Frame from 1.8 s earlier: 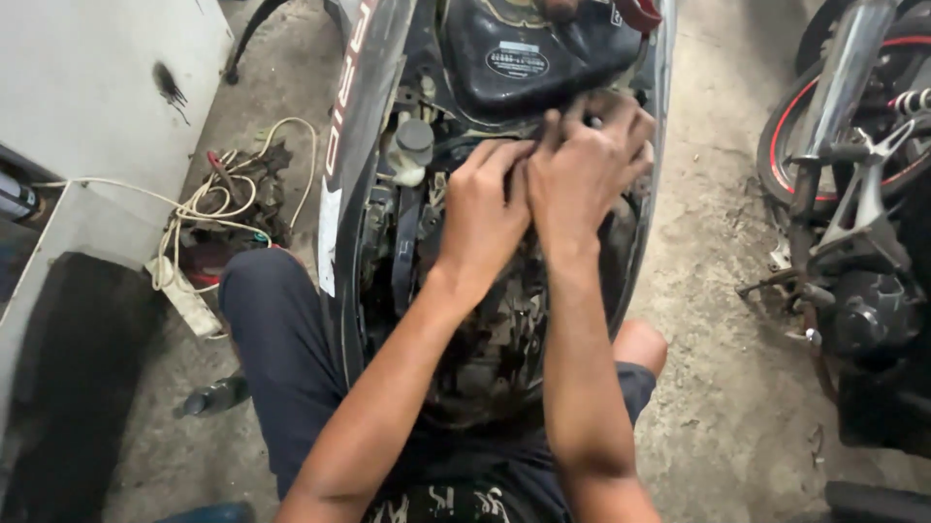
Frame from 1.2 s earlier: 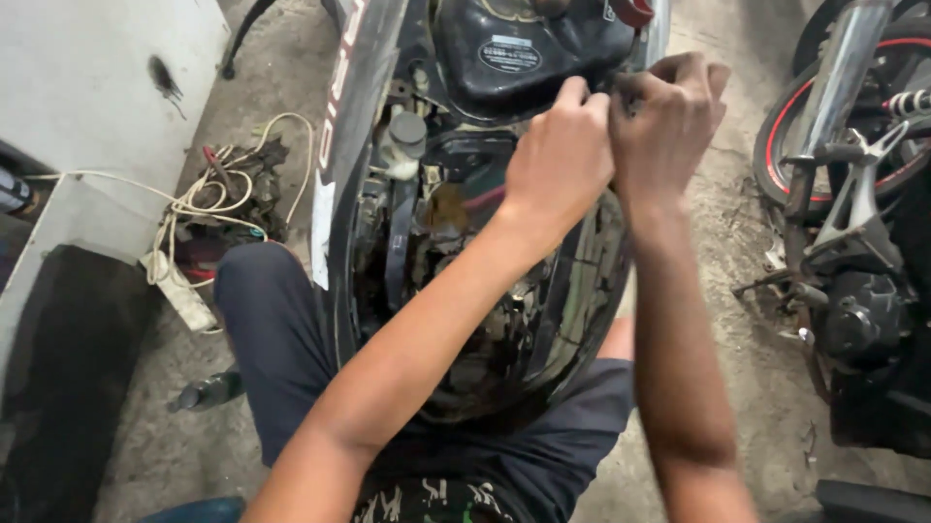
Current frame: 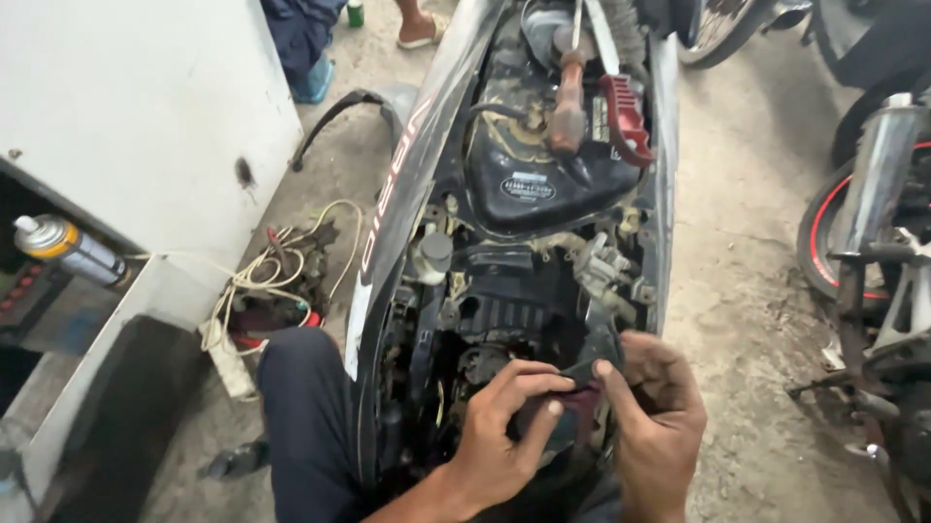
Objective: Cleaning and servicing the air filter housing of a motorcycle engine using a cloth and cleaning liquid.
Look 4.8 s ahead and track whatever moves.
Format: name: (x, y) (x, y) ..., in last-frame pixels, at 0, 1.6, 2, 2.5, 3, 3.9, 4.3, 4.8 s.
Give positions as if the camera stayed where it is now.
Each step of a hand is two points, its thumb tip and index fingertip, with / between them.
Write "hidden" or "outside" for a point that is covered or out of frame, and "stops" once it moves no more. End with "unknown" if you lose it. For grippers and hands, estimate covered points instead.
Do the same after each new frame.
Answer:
dirty teal and maroon cloth: (579, 395) (563, 397) (595, 413) (493, 458) (576, 411) (529, 404) (531, 407) (523, 392)
clear plastic bottle with black cap: (236, 462) (236, 462) (230, 465) (228, 465) (165, 478) (276, 500) (282, 495) (298, 511)
left hand: (556, 400)/(568, 381) (182, 448)/(133, 453) (251, 467)/(197, 467) (248, 451)/(217, 460) (155, 481)/(89, 490) outside/(255, 470) (310, 514)/(276, 460) outside/(304, 473)
right hand: (602, 364)/(631, 339) (656, 370)/(633, 405) (698, 412)/(698, 428) (510, 442)/(518, 435) (564, 394)/(566, 375) (483, 477)/(479, 489) (483, 477)/(478, 481) (476, 447)/(462, 444)

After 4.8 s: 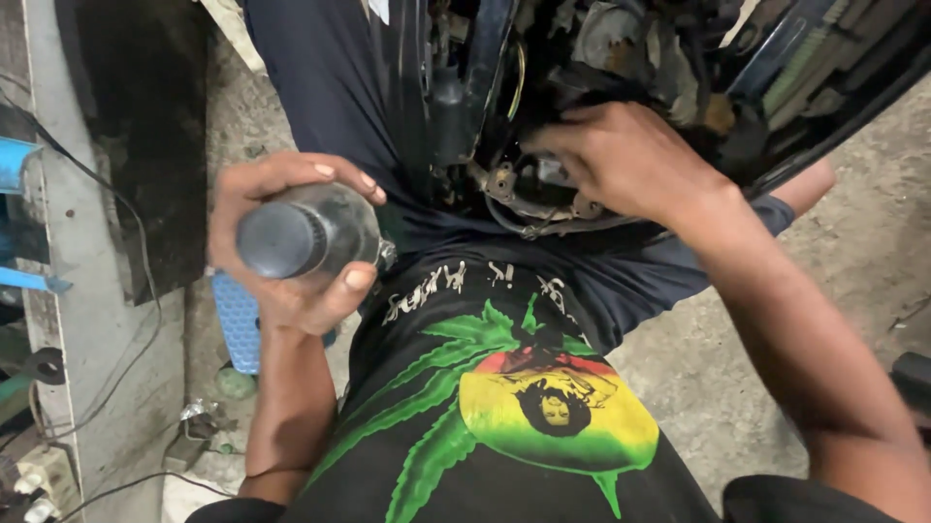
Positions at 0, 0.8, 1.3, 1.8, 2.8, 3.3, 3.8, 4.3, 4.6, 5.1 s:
dirty teal and maroon cloth: (655, 80) (637, 127) (662, 185) (708, 185) (651, 225) (643, 215) (659, 212) (801, 169) (787, 308) (676, 356)
clear plastic bottle with black cap: (317, 232) (403, 238) (409, 220) (512, 182) (478, 237) (480, 229) (492, 221) (657, 193) (634, 164) (755, 86)
left hand: (365, 262)/(317, 179) (461, 275)/(423, 187) (470, 260)/(446, 166) (593, 238)/(562, 146) (682, 232)/(590, 161) (635, 217)/(583, 151) (626, 227)/(595, 160) (690, 267)/(747, 158) (704, 228)/(695, 116) (783, 176)/(813, 56)
right hand: (562, 155)/(543, 149) (534, 158)/(540, 174) (719, 132)/(716, 137) (835, 85)/(838, 92) (722, 112)/(671, 168) (690, 100)/(660, 170) (722, 91)/(696, 171) (884, 85)/(807, 170) outside/(883, 284) (845, 326)/(785, 449)

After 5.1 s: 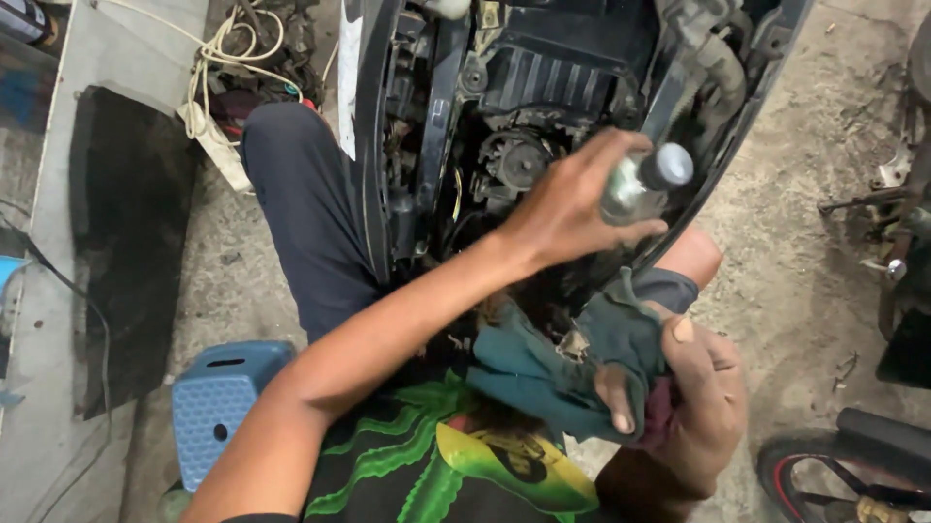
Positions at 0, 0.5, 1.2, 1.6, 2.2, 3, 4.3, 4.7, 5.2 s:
dirty teal and maroon cloth: (582, 363) (637, 342) (583, 236) (593, 239) (575, 241) (533, 134) (547, 223) (552, 257) (550, 245)
clear plastic bottle with black cap: (637, 186) (456, 287) (439, 238) (448, 269) (473, 184) (453, 176) stops
left hand: (657, 244)/(654, 165) (496, 312)/(472, 257) (431, 247)/(406, 192) (434, 305)/(420, 258) (470, 140)/(447, 79) (481, 302)/(475, 290) (542, 213)/(545, 206) (538, 201)/(540, 206) (536, 204)/(535, 194)
right hand: (676, 323)/(665, 422) (749, 305)/(713, 351) (666, 145)/(642, 205) (676, 164)/(648, 193) (646, 161)/(614, 209) (519, 129)/(514, 124) (532, 96)/(532, 100) (500, 133)/(514, 122) (535, 109)/(530, 117)

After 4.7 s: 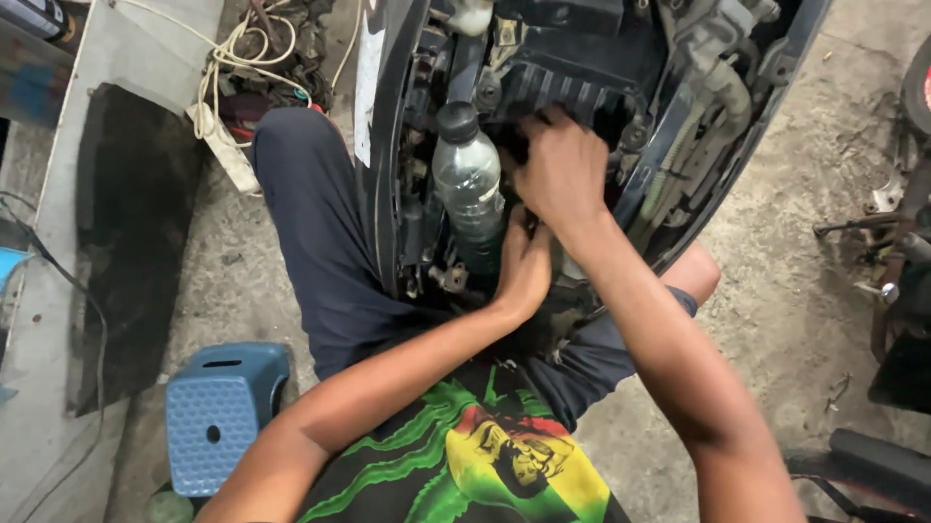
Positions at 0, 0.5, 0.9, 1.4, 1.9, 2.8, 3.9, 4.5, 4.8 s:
dirty teal and maroon cloth: (560, 269) (558, 257) (566, 252) (568, 234) (559, 294) (562, 300) (571, 267) (533, 200) (542, 190)
left hand: (549, 213)/(550, 218) (546, 217)/(545, 207) (549, 219)/(549, 212) (562, 228)/(560, 216) (542, 222)/(532, 195) (549, 231)/(548, 214) (556, 232)/(551, 219) (543, 215)/(533, 184) (551, 213)/(550, 182)
right hand: (514, 146)/(528, 136) (548, 124)/(542, 131) (541, 126)/(543, 119) (547, 123)/(560, 126) (492, 142)/(492, 154) (529, 122)/(525, 129) (548, 133)/(539, 137) (557, 75)/(569, 83) (553, 108)/(559, 103)

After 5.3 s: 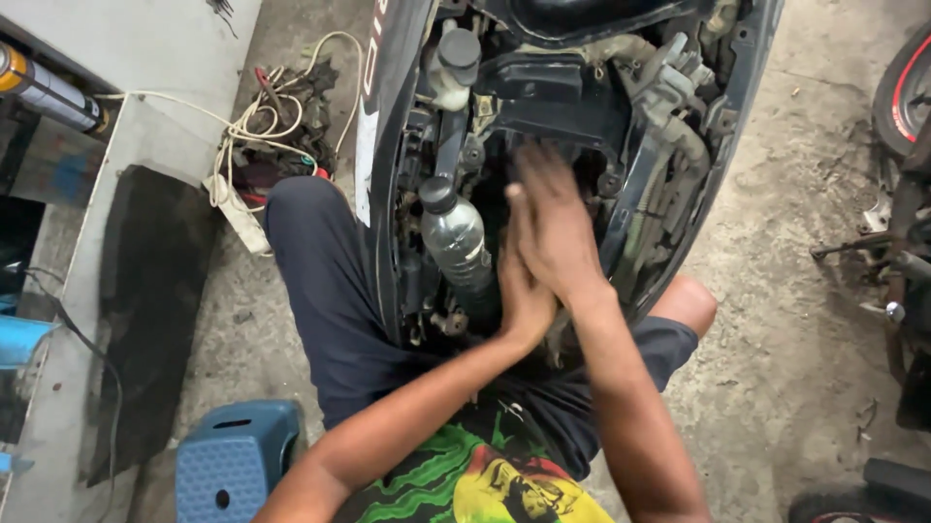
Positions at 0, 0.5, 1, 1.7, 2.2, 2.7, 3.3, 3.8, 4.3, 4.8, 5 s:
left hand: (541, 247)/(523, 208) (540, 232)/(533, 202) (540, 247)/(544, 223) (548, 270)/(553, 247) (546, 265)/(544, 239) (551, 272)/(557, 251) (559, 257)/(542, 224) (551, 260)/(528, 227) (556, 250)/(533, 213) (547, 275)/(543, 245) (545, 264)/(537, 233)
right hand: (516, 184)/(519, 149) (481, 163)/(504, 131) (475, 180)/(500, 124) (493, 217)/(487, 152) (499, 199)/(495, 132) (514, 197)/(521, 139) (505, 175)/(527, 135) (497, 180)/(531, 144) (499, 178)/(535, 135) (495, 174)/(525, 140) (494, 182)/(527, 142)

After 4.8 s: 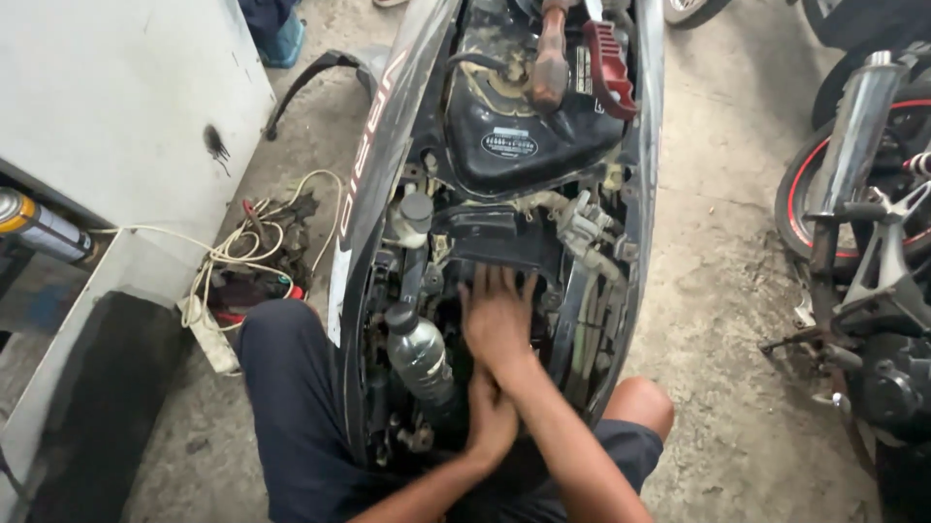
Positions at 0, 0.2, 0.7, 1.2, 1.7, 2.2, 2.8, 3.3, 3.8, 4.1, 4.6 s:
left hand: (510, 380)/(505, 352) (507, 370)/(498, 341) (511, 369)/(501, 343) (515, 357)/(506, 335) (523, 362)/(515, 341) (512, 339)/(513, 327) (517, 349)/(515, 332) (518, 359)/(521, 346) (514, 340)/(515, 324) (512, 346)/(505, 322) (513, 358)/(514, 344)
right hand: (456, 291)/(481, 263) (456, 298)/(482, 264) (474, 303)/(498, 271) (500, 274)/(507, 280) (469, 317)/(490, 269) (464, 271)/(487, 268) (462, 281)/(494, 258) (452, 293)/(497, 264) (446, 304)/(505, 262) (456, 252)/(490, 255) (456, 277)/(500, 263)

